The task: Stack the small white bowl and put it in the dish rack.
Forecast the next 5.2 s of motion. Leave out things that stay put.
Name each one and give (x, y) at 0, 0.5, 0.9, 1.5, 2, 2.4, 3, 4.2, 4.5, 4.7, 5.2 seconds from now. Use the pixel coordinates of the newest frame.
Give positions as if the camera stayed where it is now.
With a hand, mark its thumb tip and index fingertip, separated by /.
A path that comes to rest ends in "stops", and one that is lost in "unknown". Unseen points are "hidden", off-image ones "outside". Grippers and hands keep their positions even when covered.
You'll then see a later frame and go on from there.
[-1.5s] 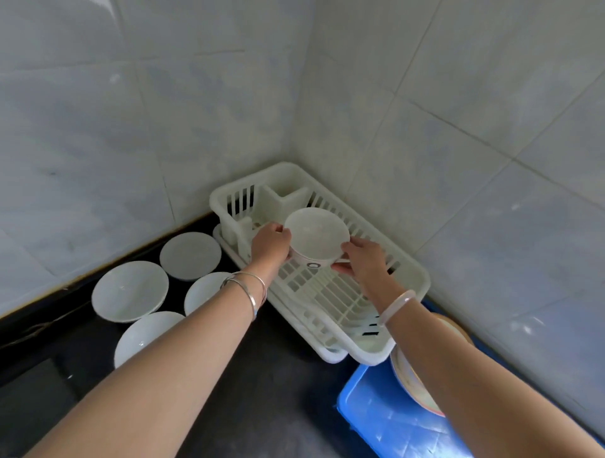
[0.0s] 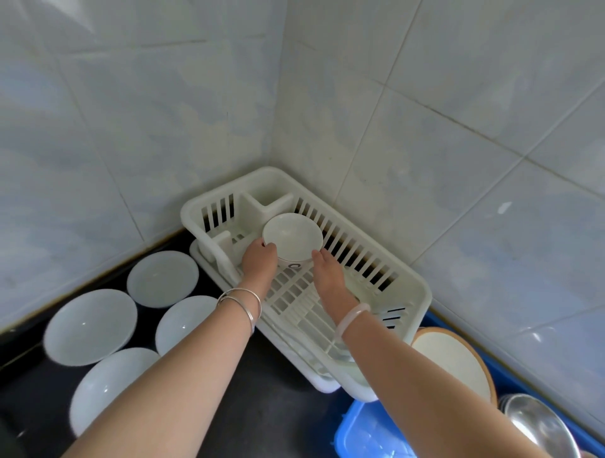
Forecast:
small white bowl: (112, 387) (112, 387) (112, 387) (119, 399) (109, 416) (125, 410) (134, 399) (353, 293) stops
small white bowl: (185, 323) (185, 323) (185, 323) (195, 337) (120, 389) (112, 404) (132, 393) (354, 285) stops
left hand: (267, 250)/(272, 251) (211, 299)/(221, 287) (100, 415)/(99, 381) (82, 434)/(70, 401) (57, 432)/(76, 402) (81, 426)/(82, 401) (83, 411)/(87, 389) (327, 279)/(328, 270) (328, 281)/(330, 275) (330, 283)/(330, 276) (330, 282)/(339, 277)
right hand: (317, 251)/(319, 247) (269, 284)/(262, 274) (215, 353)/(237, 332) (223, 356)/(222, 339) (171, 376)/(164, 379) (170, 384)/(162, 398) (171, 388)/(170, 362) (375, 266)/(375, 284) (376, 268)/(375, 284) (380, 268)/(384, 280) (385, 279)/(382, 279)

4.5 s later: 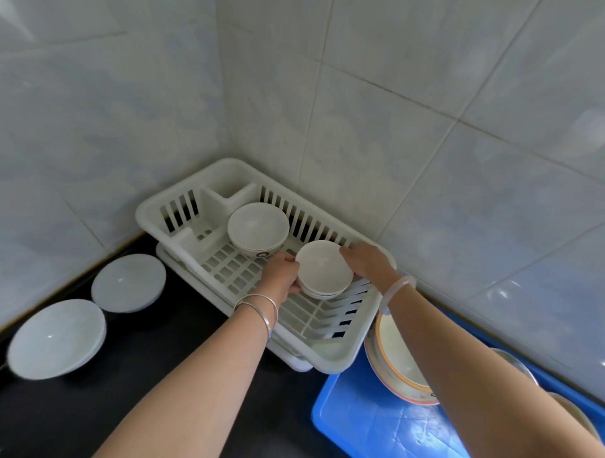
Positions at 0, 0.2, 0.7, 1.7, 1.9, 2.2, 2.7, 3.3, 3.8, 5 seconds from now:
small white bowl: (57, 338) (57, 338) (57, 338) (57, 338) (58, 339) (59, 338) (58, 345) (67, 342) (67, 337) (266, 278)
small bluish-white bowl: (129, 282) (129, 282) (129, 282) (129, 282) (129, 282) (130, 285) (65, 308) (54, 335) (59, 333) (264, 271)
left hand: (296, 265)/(299, 259) (299, 267)/(300, 260) (297, 265)/(306, 260) (37, 374)/outside (41, 375)/(8, 355) (42, 374)/(14, 353) (5, 374)/(24, 356) (12, 362)/(18, 352) (10, 356)/(14, 343) (249, 261)/(250, 267)
right hand: (342, 247)/(344, 263) (346, 246)/(352, 257) (350, 256)/(350, 256) (147, 310)/(174, 294) (143, 300)/(165, 298) (150, 300)/(157, 293) (109, 300)/(111, 298) (93, 319)/(103, 310) (92, 330)/(104, 307) (284, 294)/(285, 288)

